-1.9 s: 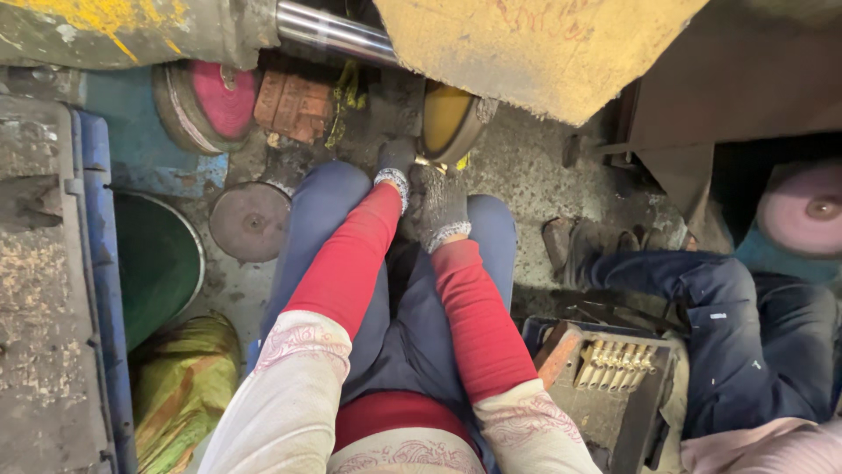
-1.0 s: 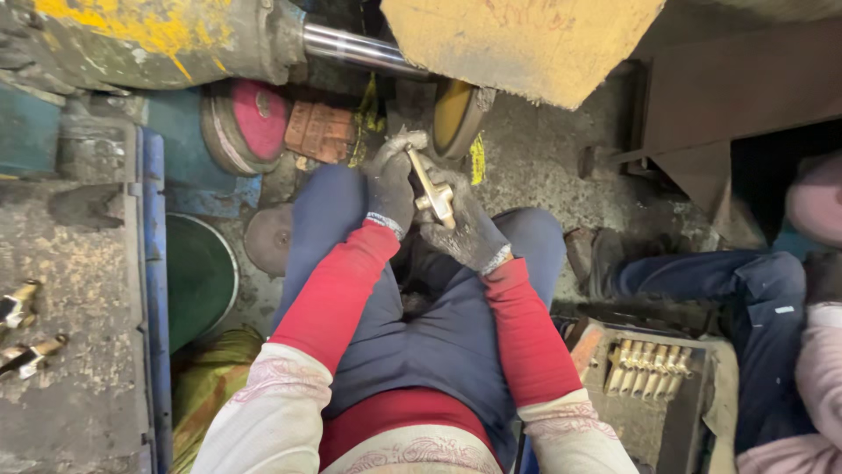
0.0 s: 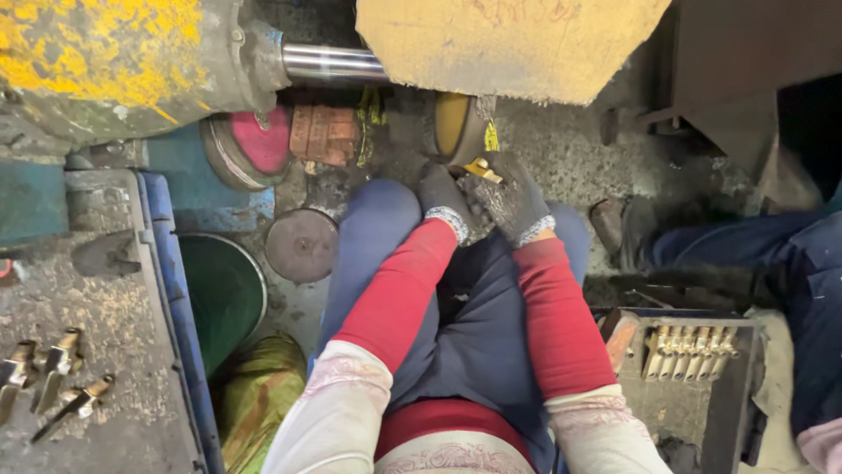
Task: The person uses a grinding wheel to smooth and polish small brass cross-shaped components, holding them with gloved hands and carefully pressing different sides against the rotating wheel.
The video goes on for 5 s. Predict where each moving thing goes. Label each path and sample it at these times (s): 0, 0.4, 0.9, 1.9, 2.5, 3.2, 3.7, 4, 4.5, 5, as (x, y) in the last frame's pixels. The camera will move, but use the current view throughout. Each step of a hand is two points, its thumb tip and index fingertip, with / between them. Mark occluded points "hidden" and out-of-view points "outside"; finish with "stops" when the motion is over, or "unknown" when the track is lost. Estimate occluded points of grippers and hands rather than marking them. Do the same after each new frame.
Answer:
brass cross-shaped component: (479, 170) (480, 168) (480, 173) (429, 208) (428, 180) (440, 130) (443, 144) (447, 168) (452, 162) (455, 164)
reddish-brown polishing compound bar: (618, 342) (618, 342) (618, 342) (618, 342) (586, 356) (463, 199) (568, 234) (603, 340) (617, 329) (617, 329)
left hand: (441, 162)/(458, 170) (438, 161)/(462, 167) (444, 160)/(469, 151) (404, 156)/(425, 140) (399, 147)/(413, 131) (409, 108)/(418, 103) (406, 120)/(414, 106) (417, 135)/(433, 128) (439, 153)/(436, 149) (431, 149)/(437, 154)
right hand: (474, 181)/(481, 155) (464, 178)/(482, 151) (463, 188)/(459, 175) (419, 262)/(441, 183) (604, 291)/(669, 284) (449, 161)/(440, 159) (577, 200)/(568, 171) (605, 299)/(642, 316) (500, 229)/(539, 176) (444, 175)/(452, 160)

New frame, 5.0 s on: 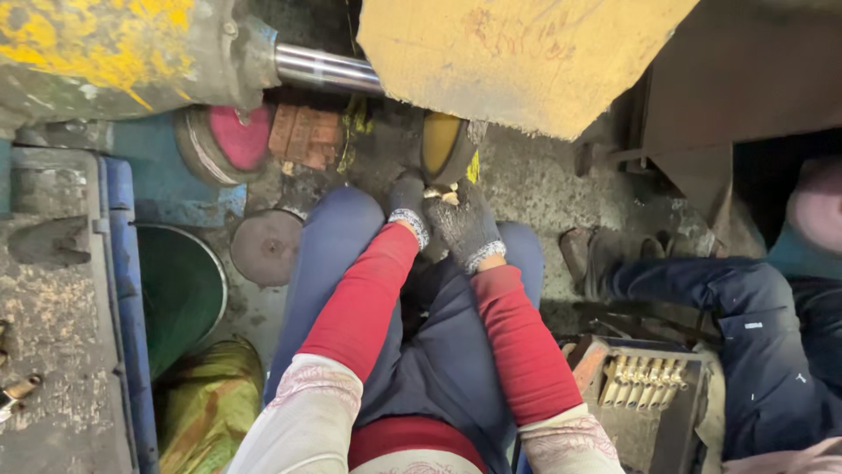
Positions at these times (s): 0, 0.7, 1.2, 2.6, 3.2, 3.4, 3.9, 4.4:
brass cross-shaped component: (442, 195) (430, 179) (435, 258) (633, 406) hidden hidden hidden hidden
left hand: (418, 177)/(423, 182) (414, 170)/(412, 171) (395, 196)/(414, 176) (505, 306)/(520, 290) (509, 294)/(520, 275) (498, 282)/(510, 263) (218, 254)/(222, 230) (102, 299)/(99, 292)
right hand: (434, 206)/(442, 192) (422, 191)/(418, 186) (413, 297)/(419, 263) (608, 374)/(613, 379) (621, 359)/(636, 349) (667, 372)/(647, 367) (495, 122)/(474, 102) (477, 140)/(531, 89)

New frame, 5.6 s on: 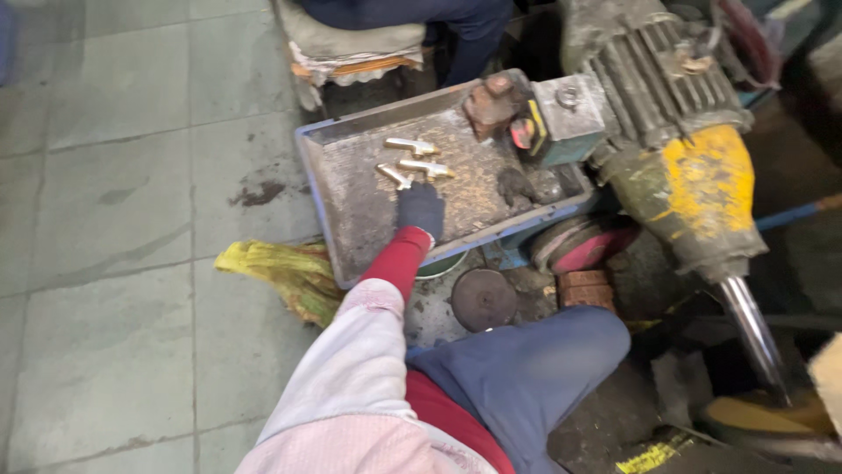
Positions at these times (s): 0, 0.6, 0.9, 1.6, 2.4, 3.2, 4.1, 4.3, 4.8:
brass cross-shaped component: (396, 176) (380, 146) (594, 159) (718, 397) (715, 377) (727, 463) (688, 414) (698, 417) (720, 444)
left hand: (431, 206)/(429, 201) (410, 168)/(404, 167) (513, 179)/(523, 164) (635, 356)/(649, 358) (651, 343)/(620, 337) (619, 399)/(590, 407) (557, 409)/(556, 408) (581, 401)/(578, 406) (607, 401)/(599, 394)
right hand: (699, 443)/(759, 464) outside outside (573, 351)/(576, 351) (593, 346)/(589, 354) (667, 435)/(668, 423) (624, 391)/(634, 384) (625, 392)/(632, 384) (648, 425)/(648, 423)

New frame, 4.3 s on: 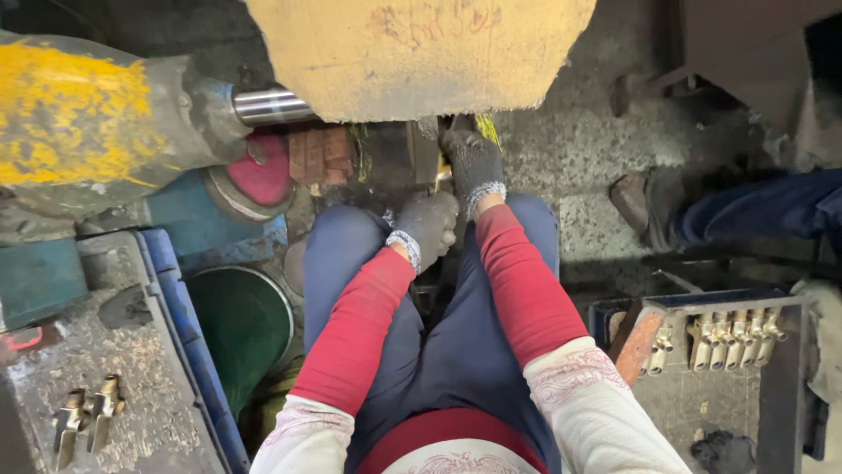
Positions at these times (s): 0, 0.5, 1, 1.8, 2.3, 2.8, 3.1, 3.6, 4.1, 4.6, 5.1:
brass cross-shaped component: (439, 174) (442, 207) (408, 199) (404, 184) (405, 185) (422, 199) (436, 259) (435, 213) (439, 192) stops
left hand: (453, 214)/(456, 220) (436, 228)/(434, 223) (366, 172)/(377, 153) (357, 166)/(369, 151) (360, 166)/(371, 155) (395, 204)/(399, 198) (419, 226)/(417, 237) (408, 200)/(408, 204) (426, 211)/(415, 192) (427, 206)/(417, 189) (419, 204)/(413, 193)
right hand: (451, 154)/(442, 143) (465, 185)/(466, 176) (438, 212)/(433, 203) (443, 182)/(436, 188) (439, 178)/(431, 193) (452, 169)/(439, 178) (425, 204)/(407, 218) (447, 232)/(447, 206) (453, 180)/(455, 165) (452, 180)/(457, 165) (447, 194)/(460, 172)

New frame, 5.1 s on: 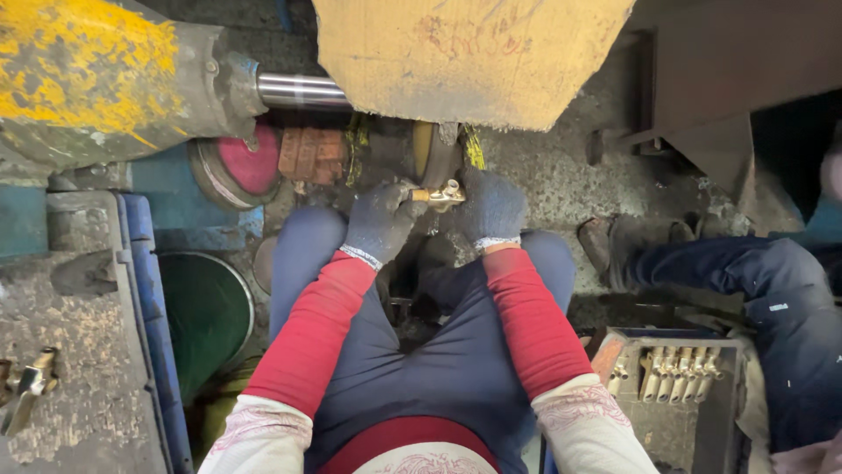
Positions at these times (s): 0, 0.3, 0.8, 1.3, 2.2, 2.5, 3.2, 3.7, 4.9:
brass cross-shaped component: (441, 195) (438, 196) (435, 196) (438, 206) (447, 194) (445, 195) (416, 189) (404, 202) (420, 191)
left hand: (421, 203)/(416, 192) (419, 201)/(414, 195) (416, 197)/(412, 205) (405, 189)/(418, 185) (435, 180)/(419, 170) (437, 186)/(411, 170) (409, 186)/(414, 189) (425, 213)/(399, 193) (446, 206)/(416, 189)
right hand: (448, 198)/(462, 179) (439, 199)/(457, 185) (452, 201)/(455, 193) (459, 227)/(462, 212) (444, 210)/(444, 191) (446, 208)/(447, 191) (431, 213)/(422, 201) (422, 210)/(414, 198) (429, 195)/(426, 184)

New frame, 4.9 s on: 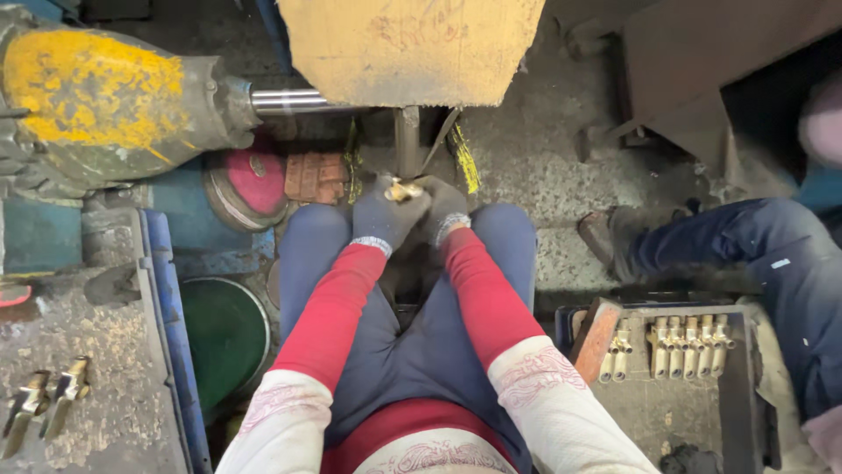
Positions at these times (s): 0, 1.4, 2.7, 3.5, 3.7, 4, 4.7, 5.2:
brass cross-shaped component: (403, 191) (429, 193) (391, 204) (401, 200) (410, 193) (416, 212) (427, 209) (414, 209)
left hand: (425, 200)/(398, 188) (405, 185)/(415, 190) (389, 200)/(379, 192) (401, 187)/(389, 190) (395, 197)/(392, 188) (386, 198)/(404, 191) (425, 203)/(430, 203) (416, 197)/(425, 200)
right hand: (412, 196)/(410, 187) (449, 177)/(435, 194) (440, 183)/(390, 201) (433, 178)/(400, 182) (439, 171)/(423, 174) (432, 234)/(419, 201) (404, 216)/(409, 202) (400, 220)/(397, 221)

